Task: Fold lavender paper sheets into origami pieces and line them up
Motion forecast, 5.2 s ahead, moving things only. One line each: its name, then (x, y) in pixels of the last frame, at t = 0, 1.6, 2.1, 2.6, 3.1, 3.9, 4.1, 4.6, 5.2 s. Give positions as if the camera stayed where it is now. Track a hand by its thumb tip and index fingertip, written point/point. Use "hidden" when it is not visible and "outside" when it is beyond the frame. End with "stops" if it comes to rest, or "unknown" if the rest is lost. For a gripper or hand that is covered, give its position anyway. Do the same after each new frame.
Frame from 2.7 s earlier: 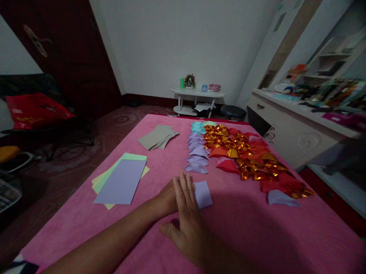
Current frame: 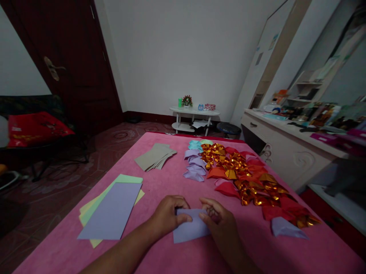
lavender paper sheet: (192, 225) (187, 215) (190, 211) (194, 209) (197, 204) (195, 202) (196, 198) (207, 196) (193, 209)
left hand: (195, 219)/(189, 216) (185, 156)/(182, 159) (185, 172)/(189, 178) (187, 202)/(185, 202) (194, 218)/(192, 232) (191, 217)/(190, 225) (183, 207)/(183, 218) (176, 199)/(177, 207) (195, 218)/(193, 233)
right hand: (202, 212)/(200, 201) (199, 212)/(202, 220) (201, 210)/(204, 218) (205, 207)/(207, 215) (207, 206)/(210, 208) (204, 209)/(209, 228) (201, 211)/(205, 230) (211, 210)/(214, 231) (197, 217)/(198, 235)

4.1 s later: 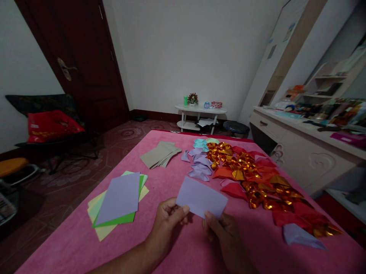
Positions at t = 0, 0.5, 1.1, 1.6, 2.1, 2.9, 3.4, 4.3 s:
lavender paper sheet: (201, 199) (212, 197) (198, 210) (211, 201) (198, 214) (200, 216) (195, 209) (201, 218)
left hand: (188, 207)/(187, 219) (180, 199)/(181, 207) (199, 220)/(197, 235) (178, 199)/(179, 191) (194, 235)/(203, 236) (201, 245)/(205, 243) (192, 227)/(197, 224) (194, 222)/(185, 231)
right hand: (207, 212)/(210, 232) (216, 212)/(219, 234) (202, 219)/(203, 237) (219, 208)/(229, 232) (212, 208)/(215, 228) (212, 206)/(212, 195) (214, 216)/(203, 206) (211, 209)/(210, 212)

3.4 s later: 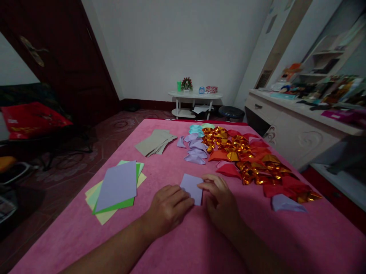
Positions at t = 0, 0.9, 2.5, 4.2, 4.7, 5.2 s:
lavender paper sheet: (192, 190) (198, 196) (192, 197) (190, 199) (194, 192) (189, 194)
stack of grey-backed foil papers: (155, 143) (155, 143) (157, 133) (150, 140) stops
stack of pastel paper sheets: (117, 187) (117, 187) (117, 187) (114, 181) (112, 189) (112, 189)
left hand: (190, 205)/(194, 202) (191, 201)/(184, 209) (149, 135)/(149, 132) (104, 179)/(98, 201) (154, 203)/(163, 183) (184, 200)/(187, 196)
right hand: (210, 194)/(199, 186) (207, 188)/(206, 191) (201, 190)/(204, 197) (199, 193)/(201, 197) (204, 187)/(203, 185) (201, 195)/(200, 181)

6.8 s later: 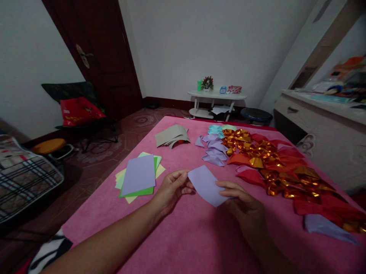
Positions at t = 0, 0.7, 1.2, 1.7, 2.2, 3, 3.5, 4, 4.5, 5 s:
lavender paper sheet: (208, 186) (200, 187) (202, 187) (203, 188) (206, 189) (211, 200) (199, 181) (203, 182) (203, 187) (201, 182)
left hand: (187, 173)/(193, 176) (198, 186)/(198, 191) (199, 186)/(194, 195) (199, 186)/(194, 196) (200, 190)/(198, 192) (201, 192)/(199, 194) (191, 177)/(189, 179) (187, 196)/(201, 185) (191, 199)/(199, 196) (194, 194)/(190, 200)
right hand: (225, 198)/(221, 195) (216, 198)/(212, 202) unknown

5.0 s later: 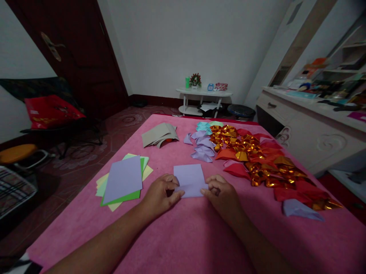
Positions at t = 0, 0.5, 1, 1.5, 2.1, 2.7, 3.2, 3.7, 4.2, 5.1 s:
lavender paper sheet: (190, 180) (190, 182) (195, 170) (196, 165) (198, 166) (200, 168) stops
left hand: (183, 193)/(179, 199) (184, 197)/(183, 191) (196, 177)/(195, 184) (198, 178)/(195, 182) (193, 174)/(191, 182) (191, 173)/(191, 181) (192, 175)/(191, 181) (191, 174)/(189, 181) (188, 171)/(189, 174) (194, 179)/(194, 181)
right hand: (204, 189)/(209, 196) (201, 189)/(202, 189) (205, 180)/(206, 179) (209, 177)/(210, 181) (214, 174)/(216, 183) (215, 174)/(218, 183) (213, 174)/(220, 186) (214, 175)/(220, 186) (213, 177)/(213, 182) (210, 179)/(206, 168)

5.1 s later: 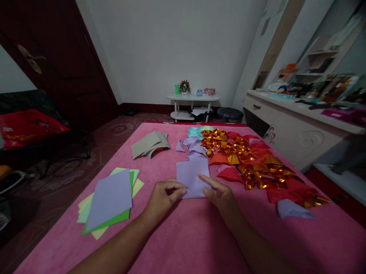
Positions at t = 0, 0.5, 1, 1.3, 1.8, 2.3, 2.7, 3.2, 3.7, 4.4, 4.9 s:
lavender paper sheet: (193, 178) (190, 175) (193, 177) (193, 178) (193, 177) (192, 179) (192, 180) (187, 187) stops
left hand: (186, 191)/(188, 192) (183, 186)/(184, 188) (184, 188)/(184, 190) (184, 188)/(183, 190) (183, 188)/(182, 190) (183, 189)/(181, 193) (183, 190)/(181, 193) (177, 196)/(179, 192) (187, 202)/(193, 202) (192, 205)/(196, 192) (189, 215)/(192, 184)
right hand: (203, 188)/(199, 177) (207, 184)/(207, 190) (208, 183)/(213, 189) (209, 182)/(212, 186) (209, 182)/(211, 184) (208, 183)/(213, 188) (208, 183)/(213, 189) (203, 190)/(207, 188) (204, 191)/(205, 187) (194, 204)/(189, 189) (192, 219)/(196, 190)

